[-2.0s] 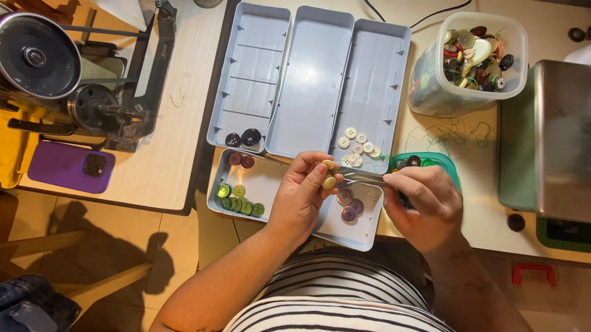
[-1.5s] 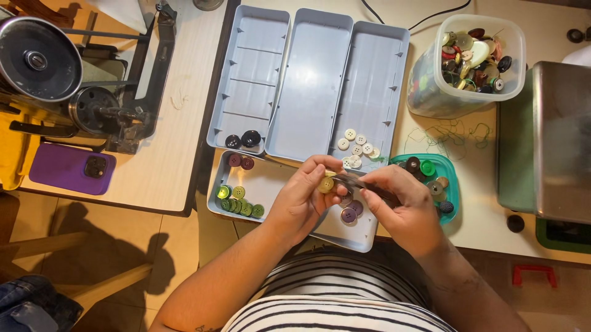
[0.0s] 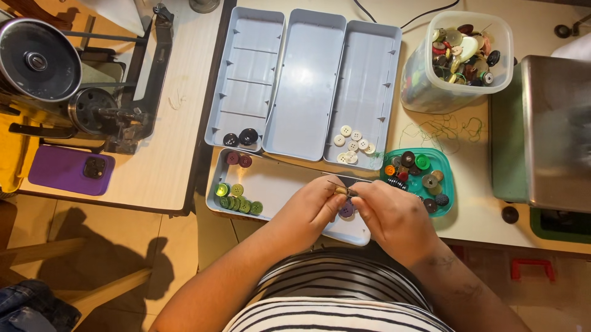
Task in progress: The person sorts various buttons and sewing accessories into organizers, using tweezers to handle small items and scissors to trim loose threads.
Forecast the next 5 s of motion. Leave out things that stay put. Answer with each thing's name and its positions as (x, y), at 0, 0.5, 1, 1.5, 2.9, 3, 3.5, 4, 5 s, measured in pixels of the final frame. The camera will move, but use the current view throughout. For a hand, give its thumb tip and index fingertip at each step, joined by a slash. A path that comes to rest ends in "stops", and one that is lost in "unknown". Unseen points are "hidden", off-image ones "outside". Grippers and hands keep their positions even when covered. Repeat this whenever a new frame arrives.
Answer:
metal tweezers: (349, 190) (362, 183) (371, 166) (380, 113) (512, 101) (526, 92) (546, 108) (527, 128) (354, 110)
bunch of pale yellow buttons: (341, 192) (342, 196) (344, 178) (332, 159) (334, 137) (334, 136) (334, 127) (326, 149) (310, 193)
small green thread scrap: (378, 155) (378, 155) hidden hidden (473, 132) (491, 130) (473, 133) stops
left hand: (344, 195)/(345, 203) (346, 198)/(347, 215) (338, 173)/(348, 182) (335, 138)/(349, 145) (334, 137)/(346, 124) (335, 133)/(346, 122) (340, 134)/(348, 120) (362, 123)/(373, 124) (301, 191)/(322, 172)
right hand: (357, 198)/(349, 192) (359, 190)/(353, 174) (353, 173)/(352, 170) (369, 124)/(364, 119) (496, 99)/(495, 95) (513, 99)/(514, 87) (522, 107)/(531, 96) (508, 134)/(515, 120) (360, 119)/(355, 106)

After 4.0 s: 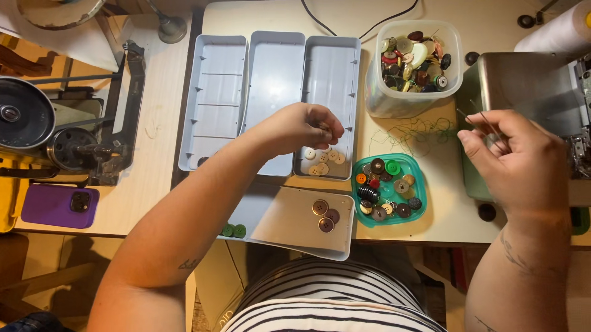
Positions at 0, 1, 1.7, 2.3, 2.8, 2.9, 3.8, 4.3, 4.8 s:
metal tweezers: (486, 127) (321, 123) (320, 135) (308, 218) (297, 229) (292, 232) (344, 161) (331, 229) (316, 211)
bunch of pale yellow buttons: (294, 165) (282, 210) (276, 212) (287, 215) (289, 217) (290, 217) (278, 213) (277, 212) (297, 206)
left hand: (328, 135)/(340, 134) (271, 209)/(293, 187) (276, 214)/(290, 191) (275, 204)/(303, 189) (277, 224)/(307, 193) (278, 225)/(308, 194) (263, 205)/(287, 194) (266, 204)/(282, 196) (285, 193)/(306, 187)
right hand: (469, 134)/(473, 120) (327, 130)/(323, 118) (331, 145)/(319, 140) (317, 215)/(296, 204) (302, 215)/(290, 210) (290, 225)/(286, 211) (343, 172)/(337, 162) (365, 219)/(357, 218) (314, 211)/(306, 199)

